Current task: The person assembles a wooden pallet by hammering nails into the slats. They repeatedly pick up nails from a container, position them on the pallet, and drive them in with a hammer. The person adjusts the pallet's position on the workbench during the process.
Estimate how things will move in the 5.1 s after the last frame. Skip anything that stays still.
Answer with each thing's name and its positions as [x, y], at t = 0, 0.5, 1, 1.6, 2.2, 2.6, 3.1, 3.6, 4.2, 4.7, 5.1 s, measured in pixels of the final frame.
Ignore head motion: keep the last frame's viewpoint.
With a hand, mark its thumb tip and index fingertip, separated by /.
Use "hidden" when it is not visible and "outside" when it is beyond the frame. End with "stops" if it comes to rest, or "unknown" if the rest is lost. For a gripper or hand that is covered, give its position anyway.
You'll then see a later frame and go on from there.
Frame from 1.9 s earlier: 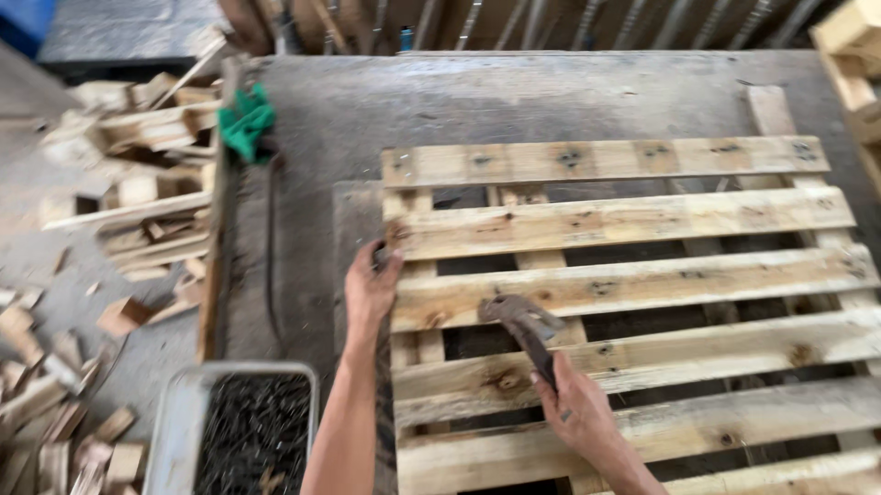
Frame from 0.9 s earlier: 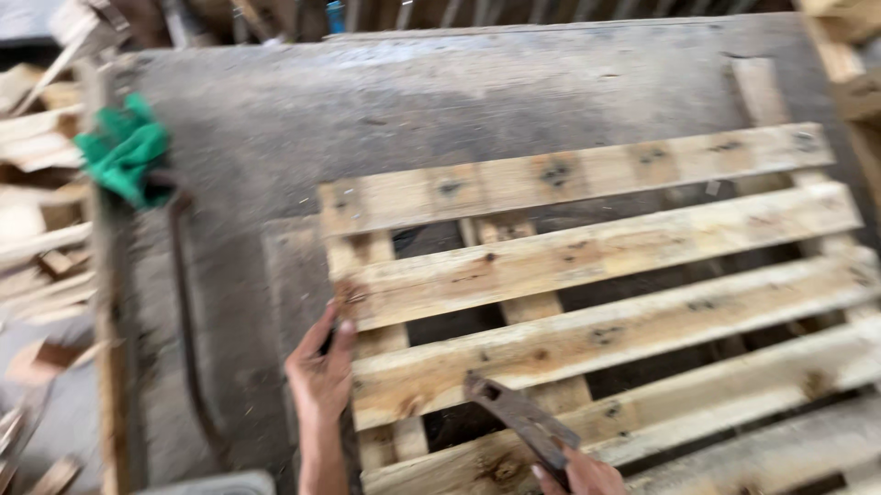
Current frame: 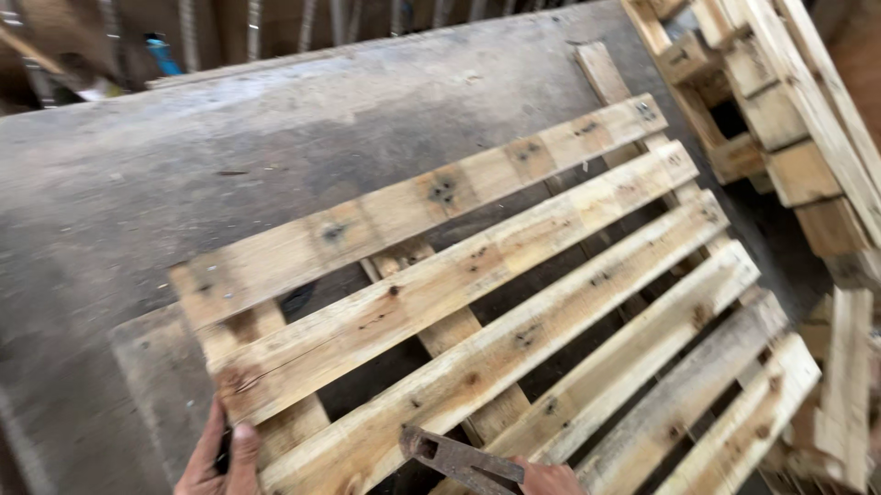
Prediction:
claw hammer: [475, 467] [473, 479] [524, 403] [398, 303] [384, 326] [373, 338] [367, 335] [369, 300] [366, 324] [375, 322] [317, 316]
handful of dark nails: [223, 454] [222, 457] [248, 428] [257, 404] [212, 375] [238, 349] [238, 343] [253, 332] [251, 329] [251, 341] [252, 351]
single dark nail: hidden hidden hidden hidden [218, 349] [236, 336] [236, 332] [248, 320] [254, 317] [265, 318] [265, 318]
left hand: [248, 417]/[222, 395] [246, 423]/[221, 397] [262, 403]/[244, 383] [263, 387]/[245, 364] [230, 351]/[227, 337] [244, 334]/[234, 331] [244, 334]/[234, 330] [255, 323]/[244, 319] [254, 324]/[246, 313] [250, 353]/[235, 338] [252, 346]/[231, 330]
right hand: [508, 485]/[509, 466] [512, 487]/[509, 472] [532, 437]/[532, 408] [420, 351]/[435, 330] [407, 364]/[424, 353] [398, 376]/[416, 365] [394, 375]/[410, 364] [391, 360]/[400, 347] [392, 362]/[402, 351] [397, 360]/[407, 355] [344, 330]/[350, 298]

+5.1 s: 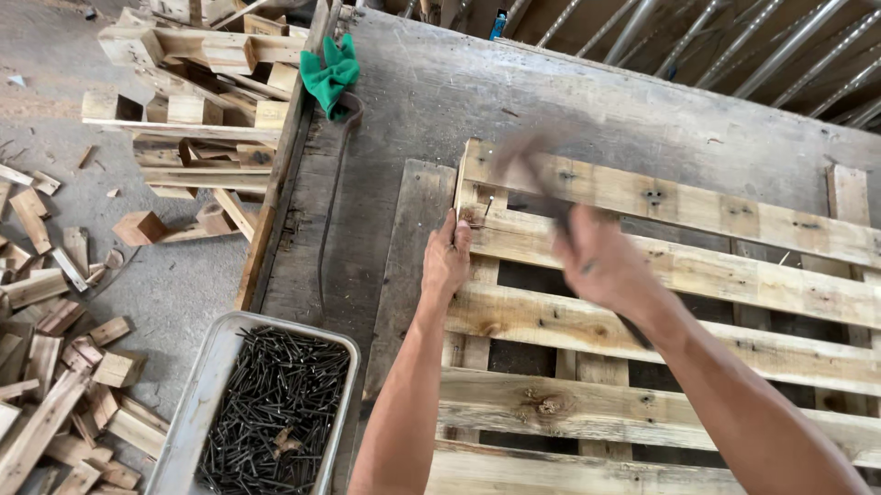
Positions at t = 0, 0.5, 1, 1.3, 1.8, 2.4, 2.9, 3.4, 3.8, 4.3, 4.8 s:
claw hammer: [555, 206] [543, 227] [546, 230] [795, 213] [770, 228] [534, 234] [558, 269] [553, 269] [551, 271] [551, 273] [533, 261]
handful of dark nails: [460, 227] [453, 235] [453, 232] [451, 229] [450, 232] [450, 226] [424, 242] [426, 233] [467, 231] stops
left hand: [464, 223]/[449, 210] [468, 222]/[452, 204] [467, 217]/[453, 198] [467, 223]/[450, 206] [466, 225]/[453, 212] [467, 216]/[453, 201] [417, 207]/[414, 201] [426, 208]/[426, 207] [474, 228]/[471, 220] stops
right hand: [571, 221]/[578, 210] [575, 241]/[581, 245] [566, 235]/[577, 232] [767, 174]/[727, 179] [714, 213]/[682, 212] [541, 247]/[556, 243] [556, 305]/[574, 306] [552, 305]/[570, 307] [550, 306]/[567, 310] [545, 310]/[557, 314] [534, 292]/[546, 292]

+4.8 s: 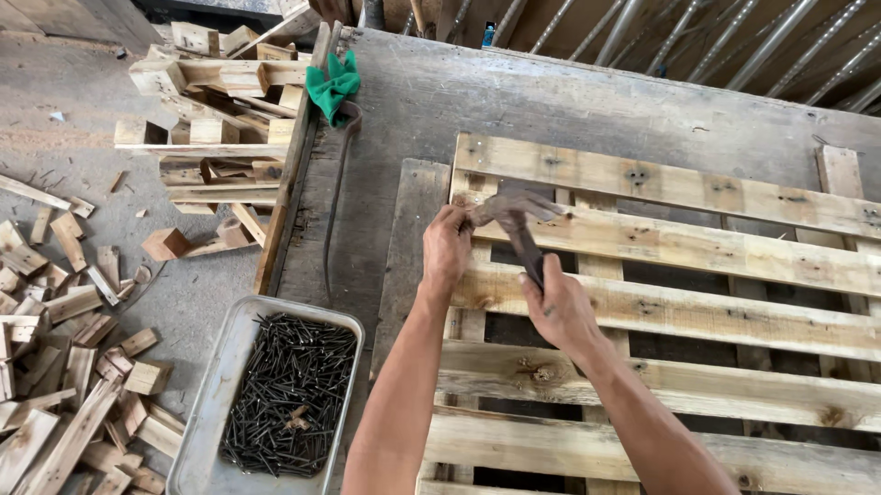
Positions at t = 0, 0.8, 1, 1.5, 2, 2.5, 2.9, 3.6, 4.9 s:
claw hammer: [524, 243] [668, 193] [543, 234] [528, 236] [532, 235] [524, 240] [569, 250] [555, 257] [517, 386]
handful of dark nails: [464, 226] hidden hidden hidden hidden hidden [422, 250] [426, 265] [434, 310]
single dark nail: hidden hidden hidden hidden hidden hidden hidden [442, 272] [452, 305]
left hand: [471, 220]/[471, 213] [453, 214]/[453, 217] [454, 218]/[455, 219] [453, 220]/[453, 221] [454, 219]/[454, 218] [454, 209]/[452, 209] [403, 219]/[409, 222] [433, 251]/[435, 252] [448, 304]/[440, 298]
right hand: [526, 272]/[539, 272] [628, 262]/[628, 257] [540, 262]/[549, 268] [528, 273]/[541, 261] [539, 272]/[553, 263] [533, 274]/[550, 266] [565, 286]/[586, 287] [552, 293]/[572, 295] [528, 427]/[537, 405]

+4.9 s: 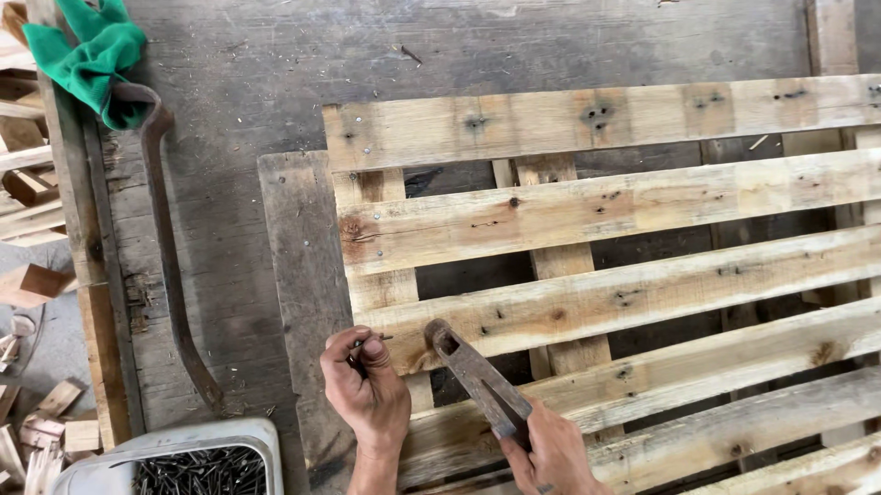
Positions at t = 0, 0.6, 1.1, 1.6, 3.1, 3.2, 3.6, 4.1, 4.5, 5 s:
claw hammer: [485, 385] [498, 369] [488, 362] [466, 365] [427, 411] [428, 412] [460, 404] [494, 378] [491, 373] [609, 356]
handful of dark nails: [358, 355] [367, 340] [347, 344] [328, 345] [292, 364] [292, 362] [346, 361] [366, 348] [366, 340] [384, 311]
single dark nail: [381, 338] [372, 329] [388, 335] [388, 334] [327, 352] [332, 347] [385, 334] [377, 329] [373, 328] [381, 325]
left hand: [376, 338]/[363, 335] [378, 319]/[373, 318] [361, 324]/[359, 324] [345, 328]/[339, 327] [318, 323]/[327, 325] [310, 313]/[308, 312] [352, 339]/[352, 336] [382, 324]/[376, 325] [383, 316]/[379, 312] [398, 290]/[392, 286]
right hand: [505, 431]/[511, 403] [506, 421]/[517, 386] [499, 417]/[505, 388] [483, 422]/[491, 394] [462, 442]/[470, 431] [459, 443]/[467, 428] [490, 446]/[497, 413] [503, 431]/[514, 388] [501, 425]/[512, 381] [571, 425]/[578, 408]

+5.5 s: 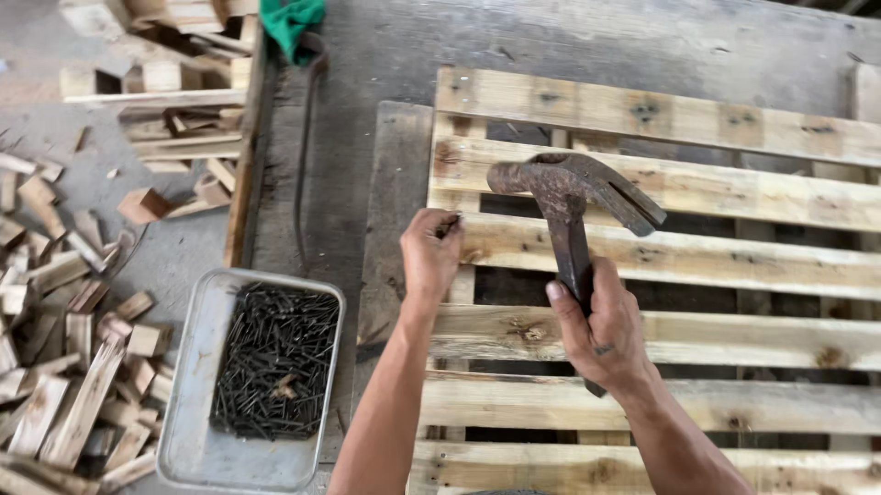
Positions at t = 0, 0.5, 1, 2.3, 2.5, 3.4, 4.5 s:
claw hammer: [569, 234] [795, 306] [649, 235] [584, 232] [557, 224] [511, 241] [671, 357]
handful of dark nails: [446, 228] [420, 219] [404, 214] [433, 233] [432, 234] [427, 236] [392, 286]
left hand: [460, 226]/[458, 212] [431, 214]/[416, 205] [434, 210]/[406, 196] [439, 224]/[432, 218] [441, 228]/[433, 223] [437, 227]/[432, 219] [405, 272]/[407, 274]
right hand: [560, 289]/[574, 277] [622, 303]/[632, 287] [601, 290]/[616, 276] [575, 267]/[581, 261] [550, 270]/[565, 269] [514, 275]/[529, 252] [618, 396]/[619, 387]

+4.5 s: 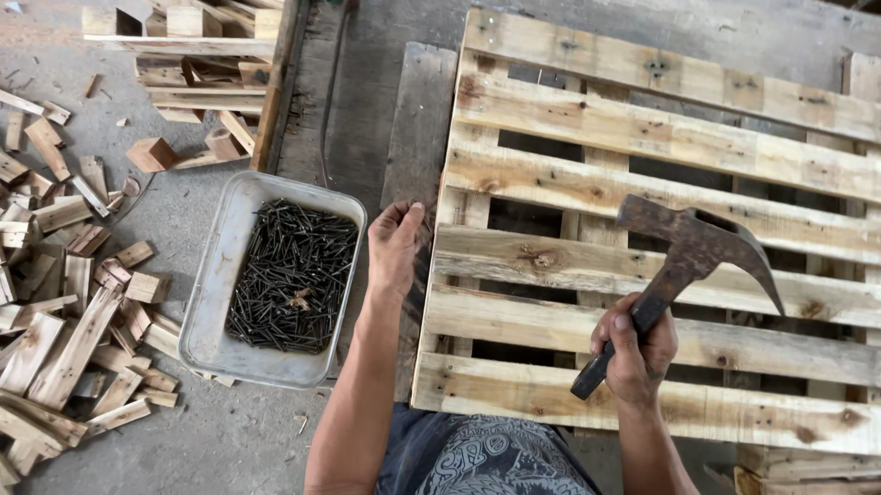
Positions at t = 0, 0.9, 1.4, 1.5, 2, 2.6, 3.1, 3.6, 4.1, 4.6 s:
claw hammer: [670, 278] [529, 358] [570, 375] [565, 375] [486, 368] [497, 380] [478, 385] [480, 385] [512, 378] [524, 370]
handful of dark nails: [407, 220] [401, 277] [397, 309] [392, 312] [379, 302] [412, 241] [399, 245] [398, 248] [413, 251] [441, 246]
left hand: [421, 206]/[422, 210] [420, 263]/[411, 268] [407, 302]/[405, 300] [404, 301]/[400, 300] [390, 290]/[384, 293] [426, 227]/[427, 215] [414, 239]/[413, 231] [410, 240]/[410, 238] [433, 237]/[433, 233] [457, 234]/[458, 225]
right hand: [618, 315]/[620, 309] [533, 394]/[546, 384] [553, 408]/[567, 388] [549, 407]/[563, 383] [505, 410]/[518, 393] [517, 420]/[529, 400] [504, 426]/[516, 404] [506, 423]/[518, 401] [518, 415]/[529, 387] [523, 410]/[538, 393]

